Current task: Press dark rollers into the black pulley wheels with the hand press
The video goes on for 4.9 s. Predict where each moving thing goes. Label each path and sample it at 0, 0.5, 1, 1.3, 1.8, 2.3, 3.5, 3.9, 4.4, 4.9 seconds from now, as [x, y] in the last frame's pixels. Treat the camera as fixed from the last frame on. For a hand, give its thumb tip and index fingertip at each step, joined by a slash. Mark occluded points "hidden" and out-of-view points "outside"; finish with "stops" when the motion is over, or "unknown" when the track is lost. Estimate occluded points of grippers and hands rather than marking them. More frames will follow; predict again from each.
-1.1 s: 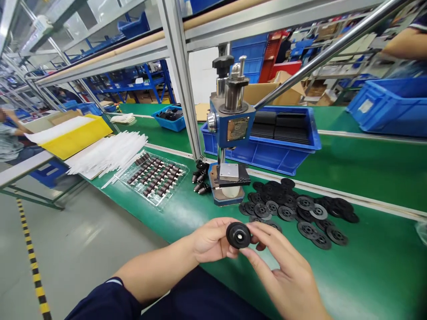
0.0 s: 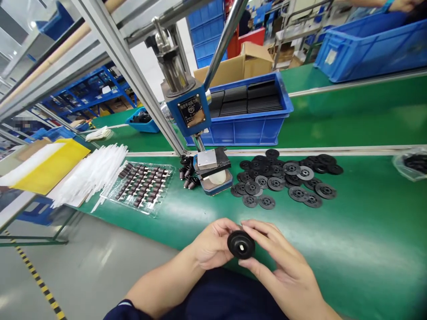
left hand: [238, 245]/[236, 233] [239, 247]/[238, 235] [244, 253]/[243, 242] [245, 254]/[237, 239] [239, 250]/[237, 241] [239, 249]/[237, 243] [239, 253]/[229, 245] [244, 259]/[232, 246] [241, 253]/[231, 244] [240, 253]/[231, 244]
right hand: [246, 255]/[243, 228] [248, 258]/[246, 231] [247, 260]/[245, 231] [250, 260]/[251, 234] [251, 262]/[249, 235] [250, 263]/[247, 235] [252, 261]/[247, 241] stops

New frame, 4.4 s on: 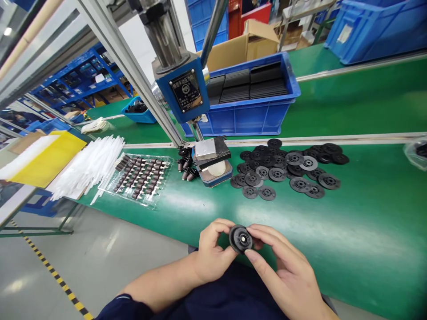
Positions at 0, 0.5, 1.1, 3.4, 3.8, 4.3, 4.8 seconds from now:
dark roller with metal shaft: hidden hidden hidden hidden [160, 166] [145, 167] [235, 194]
flat black pulley disc: hidden hidden hidden hidden hidden [261, 159] [247, 187]
left hand: [240, 244]/[230, 235] [240, 244]/[230, 235] [240, 247]/[231, 235] [165, 164]/[162, 164] [164, 164]/[159, 168] [156, 165]/[154, 173] [243, 199]/[241, 198]
right hand: [252, 252]/[249, 234] [250, 251]/[248, 234] [247, 253]/[247, 233] [253, 160]/[255, 156] [254, 160]/[254, 153] [255, 161]/[259, 158] [245, 187]/[243, 182]

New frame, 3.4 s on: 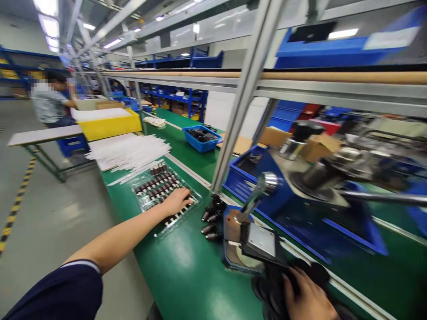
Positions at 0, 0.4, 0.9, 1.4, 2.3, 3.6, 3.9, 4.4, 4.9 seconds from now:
dark roller with metal shaft: hidden [188, 200] [182, 200] [258, 318] [250, 308] [251, 302] [251, 302] [250, 305] [249, 308]
flat black pulley disc: hidden hidden [303, 292] outside outside [255, 303] [254, 301] [254, 305] [255, 308]
left hand: [193, 202]/[190, 199] [192, 201]/[185, 200] [193, 206]/[185, 210] outside outside outside/[256, 314] outside/[257, 313] outside/[257, 315] outside/[258, 317]
right hand: [289, 279]/[288, 272] [287, 277]/[289, 266] [295, 288]/[299, 285] outside/[272, 306] outside/[263, 310] outside outside outside outside/[261, 319]

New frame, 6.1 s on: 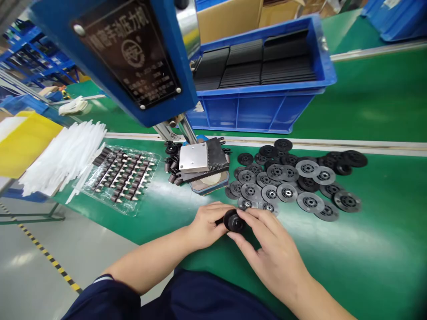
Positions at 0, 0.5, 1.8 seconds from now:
dark roller with metal shaft: [222, 220] [222, 221] [230, 209]
flat black pulley disc: [232, 220] [232, 220] [237, 209]
black pulley wheel with hub: [235, 223] [234, 224] [242, 208]
left hand: [236, 224]/[243, 215] [236, 224]/[246, 218] [238, 218]/[230, 211]
right hand: [237, 232]/[238, 212] [236, 232]/[237, 216] [256, 206]/[245, 200]

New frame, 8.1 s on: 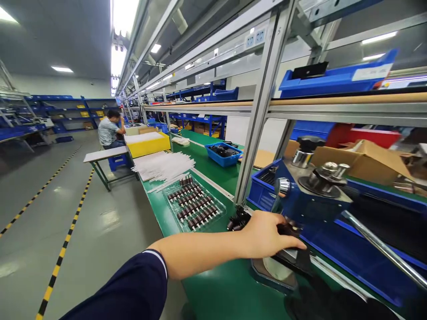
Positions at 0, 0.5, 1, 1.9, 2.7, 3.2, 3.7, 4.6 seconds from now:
steel press lever with red knob: hidden hidden [413, 294] [369, 273] [364, 274] [418, 291] outside outside
dark roller with metal shaft: hidden hidden [285, 234] [282, 235] [280, 236] [282, 233] outside outside
flat black pulley disc: [288, 229] [291, 230] [290, 235] [288, 237] [286, 238] [288, 235] outside outside
black pulley wheel with hub: [290, 226] [292, 227] [290, 231] [290, 234] [287, 235] [290, 233] outside outside
left hand: [314, 248]/[297, 238] [314, 249]/[293, 238] [310, 249]/[290, 240] [306, 251]/[290, 241] [307, 252]/[288, 240] [304, 249]/[286, 241] [286, 312]/outside outside

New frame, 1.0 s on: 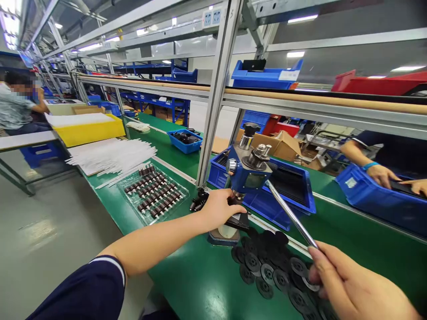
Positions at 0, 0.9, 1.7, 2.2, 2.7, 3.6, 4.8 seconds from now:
steel press lever with red knob: [295, 220] [277, 214] [275, 216] [297, 217] [328, 149] stops
dark roller with metal shaft: [233, 201] [231, 203] [229, 203] [231, 201] [232, 267] [231, 288] [235, 288]
flat black pulley disc: [236, 201] [235, 203] [233, 204] [234, 201] [232, 266] [233, 287] [236, 288]
black pulley wheel with hub: [236, 198] [236, 201] [234, 202] [236, 200] [233, 266] [236, 291] [238, 289]
left hand: [248, 208]/[236, 205] [245, 210]/[236, 205] [246, 211]/[234, 205] [244, 209]/[233, 206] [230, 257]/[230, 266] [230, 276]/[235, 276] [231, 278]/[238, 287]
right hand: [307, 254]/[303, 253] [302, 254]/[297, 256] [301, 254]/[296, 259] [335, 269]/[332, 258] unknown

